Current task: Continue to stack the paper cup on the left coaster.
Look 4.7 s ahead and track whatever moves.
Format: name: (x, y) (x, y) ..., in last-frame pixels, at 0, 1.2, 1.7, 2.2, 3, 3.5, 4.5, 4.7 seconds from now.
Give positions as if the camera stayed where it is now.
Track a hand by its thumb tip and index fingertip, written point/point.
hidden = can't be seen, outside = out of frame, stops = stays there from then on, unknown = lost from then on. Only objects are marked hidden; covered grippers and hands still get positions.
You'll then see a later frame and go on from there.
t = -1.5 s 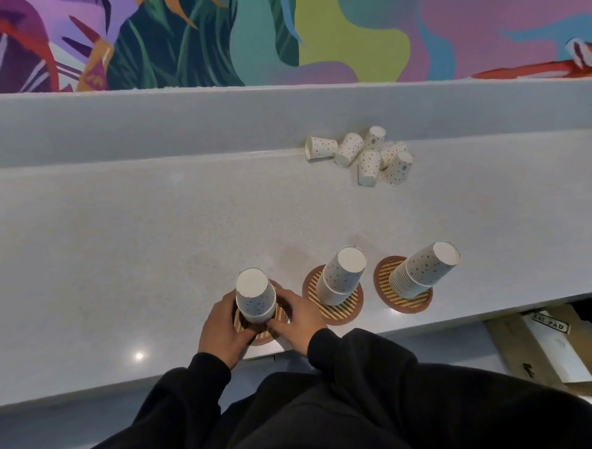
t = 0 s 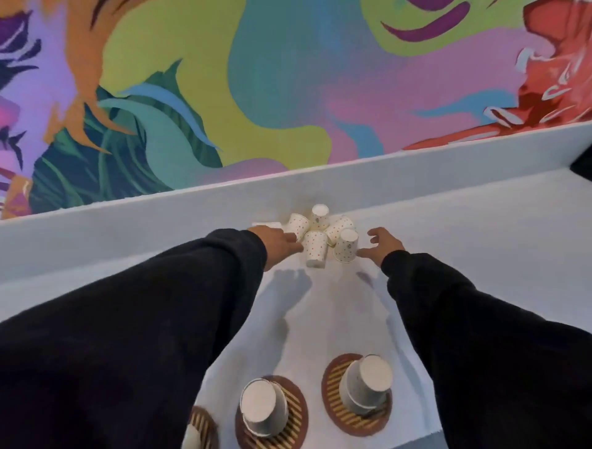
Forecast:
dotted white paper cup: (346, 244) (388, 295) (372, 375) hidden hidden hidden hidden hidden
dotted white paper cup: (315, 249) (335, 247) (386, 322) (379, 370) (364, 372) (364, 367) stops
dotted white paper cup: (339, 228) (339, 228) (339, 228) (339, 228) (339, 228) (339, 228) (334, 239) (335, 240)
left hand: (269, 253)/(300, 246) (334, 267)/(327, 244) (400, 359)/(383, 306) (396, 399)/(381, 352) (386, 412)/(357, 360) (343, 317)/(351, 281) (296, 245)/(298, 220) (299, 244)/(298, 223)
right hand: (355, 253)/(369, 237) (394, 302)/(398, 279) (375, 393)/(386, 359) (366, 401)/(378, 366) (365, 414)/(369, 367) (402, 327)/(393, 311) (346, 250)/(332, 219) (349, 252)/(332, 224)

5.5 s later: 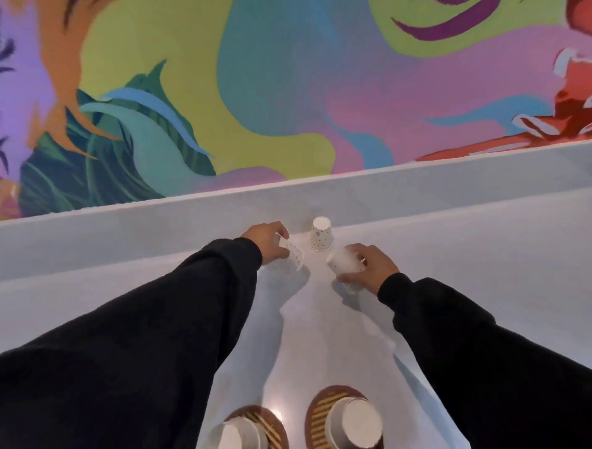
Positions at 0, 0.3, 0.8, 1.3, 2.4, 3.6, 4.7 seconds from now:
dotted white paper cup: (290, 252) (274, 262) (214, 397) outside outside stops
dotted white paper cup: (345, 264) (335, 286) (315, 397) (293, 396) outside outside outside
left hand: (287, 253)/(284, 237) (274, 258)/(276, 233) (214, 390)/(198, 337) outside/(206, 414) outside outside outside
right hand: (337, 279)/(343, 254) (327, 285)/(332, 262) (312, 390)/(314, 332) (296, 394)/(300, 342) outside outside outside

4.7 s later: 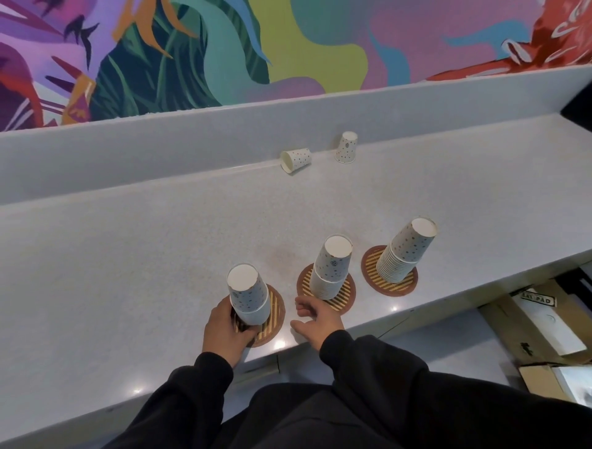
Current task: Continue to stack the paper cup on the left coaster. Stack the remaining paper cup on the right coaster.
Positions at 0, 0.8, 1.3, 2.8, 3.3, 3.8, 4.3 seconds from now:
dotted white paper cup: (347, 146) (347, 146) (347, 146) (408, 154) (430, 218) (409, 246) hidden
dotted white paper cup: (295, 160) (295, 160) (295, 160) (326, 150) (410, 133) (429, 204) (408, 240)
left hand: (262, 329)/(242, 299) (206, 203)/(216, 168) (294, 153)/(292, 136) (323, 160)/(320, 141) (416, 154)/(410, 117) (449, 224)/(431, 186) (429, 258)/(411, 225)
right hand: (293, 323)/(297, 300) (380, 173)/(374, 177) (382, 129)/(384, 127) (415, 149)/(418, 144) (434, 221)/(449, 203) (409, 256)/(423, 235) (411, 266)/(421, 239)

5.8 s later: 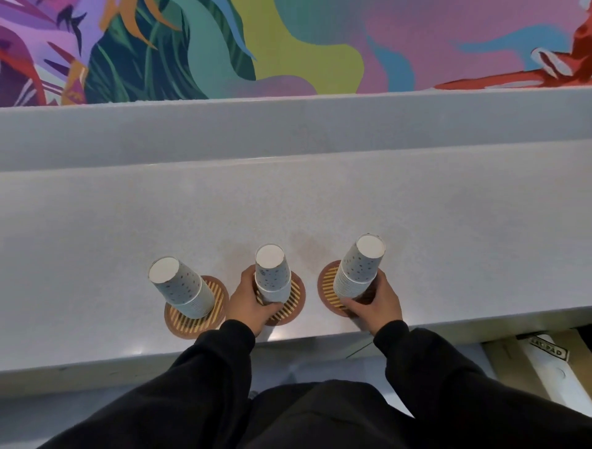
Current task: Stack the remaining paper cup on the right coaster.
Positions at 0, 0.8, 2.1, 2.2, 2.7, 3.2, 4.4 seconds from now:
left hand: (285, 305)/(261, 270) (284, 307)/(264, 272) (215, 313)/(189, 291) (211, 311)/(190, 291) (213, 308)/(189, 288) (217, 308)/(189, 290) (212, 313)/(187, 296)
right hand: (340, 302)/(363, 269) (346, 306)/(372, 274) (227, 357)/(215, 321) (229, 357)/(216, 321) (230, 355)/(217, 319) (233, 352)/(218, 319) (230, 360)/(213, 321)

